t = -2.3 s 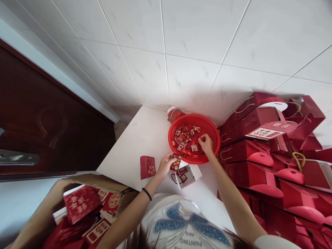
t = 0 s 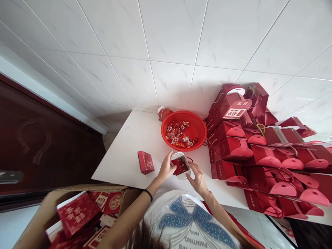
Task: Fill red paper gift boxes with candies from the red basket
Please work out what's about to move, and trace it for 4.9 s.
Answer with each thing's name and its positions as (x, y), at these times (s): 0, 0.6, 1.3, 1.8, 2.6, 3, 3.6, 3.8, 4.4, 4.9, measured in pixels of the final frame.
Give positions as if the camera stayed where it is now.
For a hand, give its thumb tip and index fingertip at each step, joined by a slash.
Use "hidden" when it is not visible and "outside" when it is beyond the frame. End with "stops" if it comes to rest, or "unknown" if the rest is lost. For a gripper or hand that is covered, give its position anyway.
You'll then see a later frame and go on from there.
red gift box with cord handles: (180, 165) (181, 163) (180, 164) (182, 164) (194, 163) (225, 157) (254, 120) (245, 122) (238, 122) (239, 122)
left hand: (173, 166)/(173, 152) (177, 166)/(178, 163) (176, 165)/(177, 155) (178, 162)/(180, 156) (196, 154)/(198, 150) (201, 157)/(206, 145) (164, 148)/(163, 146) (162, 148)/(161, 147) stops
right hand: (187, 172)/(185, 164) (185, 167)/(185, 160) (190, 161)/(192, 162) (188, 164)/(190, 166) (191, 160)/(192, 157) (244, 138)/(242, 136) (275, 93)/(275, 94) (265, 96)/(265, 96) (230, 118)/(240, 111) (235, 118)/(244, 111)

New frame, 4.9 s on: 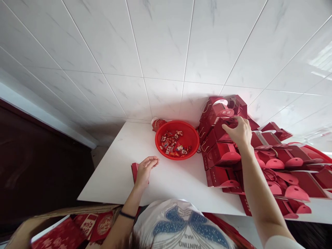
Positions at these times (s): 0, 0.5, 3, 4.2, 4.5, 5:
left hand: (158, 159)/(157, 160) (139, 156)/(138, 155) unknown
right hand: (222, 125)/(229, 119) (220, 125)/(232, 117) (180, 172)/(180, 163) (178, 167)/(179, 172) (182, 153)/(180, 152) (176, 156)/(176, 154)

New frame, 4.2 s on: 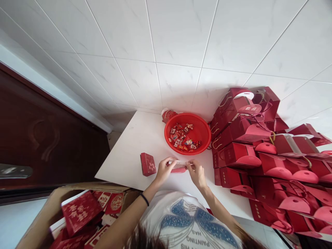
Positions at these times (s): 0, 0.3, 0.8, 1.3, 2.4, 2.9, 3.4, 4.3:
handful of wrapped candies: hidden hidden (186, 144) (184, 147) (178, 146) (185, 143) (189, 137) (189, 136)
left hand: (177, 160)/(177, 163) (176, 160)/(175, 165) (178, 160)/(177, 164) (180, 159)/(179, 164) (181, 160)/(179, 165) (182, 160)/(180, 165) (181, 159)/(181, 164) (178, 153)/(178, 154)
right hand: (186, 162)/(187, 167) (191, 147)/(188, 146) (184, 149)/(184, 147) (182, 151)/(184, 149) (175, 150)/(176, 149) (182, 138)/(183, 140) (184, 132)/(186, 132) (190, 130)/(189, 134)

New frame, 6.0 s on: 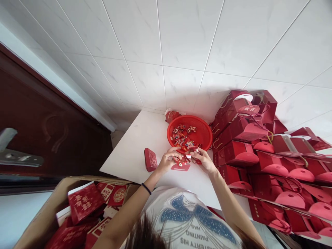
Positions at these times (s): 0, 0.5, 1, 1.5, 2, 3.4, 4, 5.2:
handful of wrapped candies: (186, 158) (184, 151) (183, 147) (181, 156) (173, 171) (179, 154) (179, 156) hidden
left hand: (178, 160)/(180, 160) (167, 168)/(170, 172) (169, 171)/(174, 175) (169, 170)/(174, 173) (170, 170)/(174, 173) (178, 158)/(179, 157) (174, 160)/(176, 159) (172, 162)/(173, 153)
right hand: (190, 153)/(188, 151) (180, 151)/(180, 149) (179, 146)/(178, 145) (177, 154)/(176, 151) (180, 153)/(179, 150) (182, 157)/(183, 153) (183, 155)/(179, 155) (187, 163)/(188, 155)

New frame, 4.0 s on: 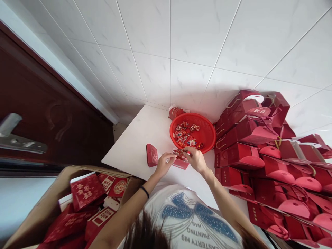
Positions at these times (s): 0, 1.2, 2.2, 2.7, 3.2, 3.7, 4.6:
tall red gift box with window: (181, 160) (180, 160) (187, 172) outside (328, 129) (294, 116) (300, 115)
left hand: (175, 158)/(177, 157) (173, 160)/(175, 151) (189, 153)/(190, 148) (172, 141)/(171, 140) (173, 141)/(170, 140) (175, 140)/(172, 139) (171, 145)/(170, 145)
right hand: (185, 154)/(181, 153) (188, 162)/(189, 154) (202, 158)/(198, 160) outside unknown

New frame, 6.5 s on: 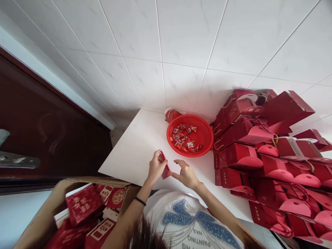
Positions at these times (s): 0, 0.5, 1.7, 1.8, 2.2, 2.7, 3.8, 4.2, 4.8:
small red gift box with gold print: (164, 165) (174, 157) (178, 161) (179, 161) stops
handful of wrapped candies: hidden hidden hidden hidden (198, 139) (198, 138) (192, 140) (181, 144) (190, 143)
left hand: (165, 160)/(162, 150) (168, 157)/(173, 147) (174, 159)/(177, 158) (175, 160)/(178, 159) (176, 160)/(179, 159) (177, 155)/(177, 157) (175, 154)/(176, 157) (175, 158)/(179, 159) (175, 160)/(179, 158)
right hand: (173, 172)/(172, 163) (185, 162)/(180, 160) (191, 138)/(193, 138) (189, 139)/(192, 138) (195, 133)/(197, 134) (199, 129)/(198, 133) (187, 135)/(188, 137) (178, 149)/(181, 144) (186, 143)/(188, 142)

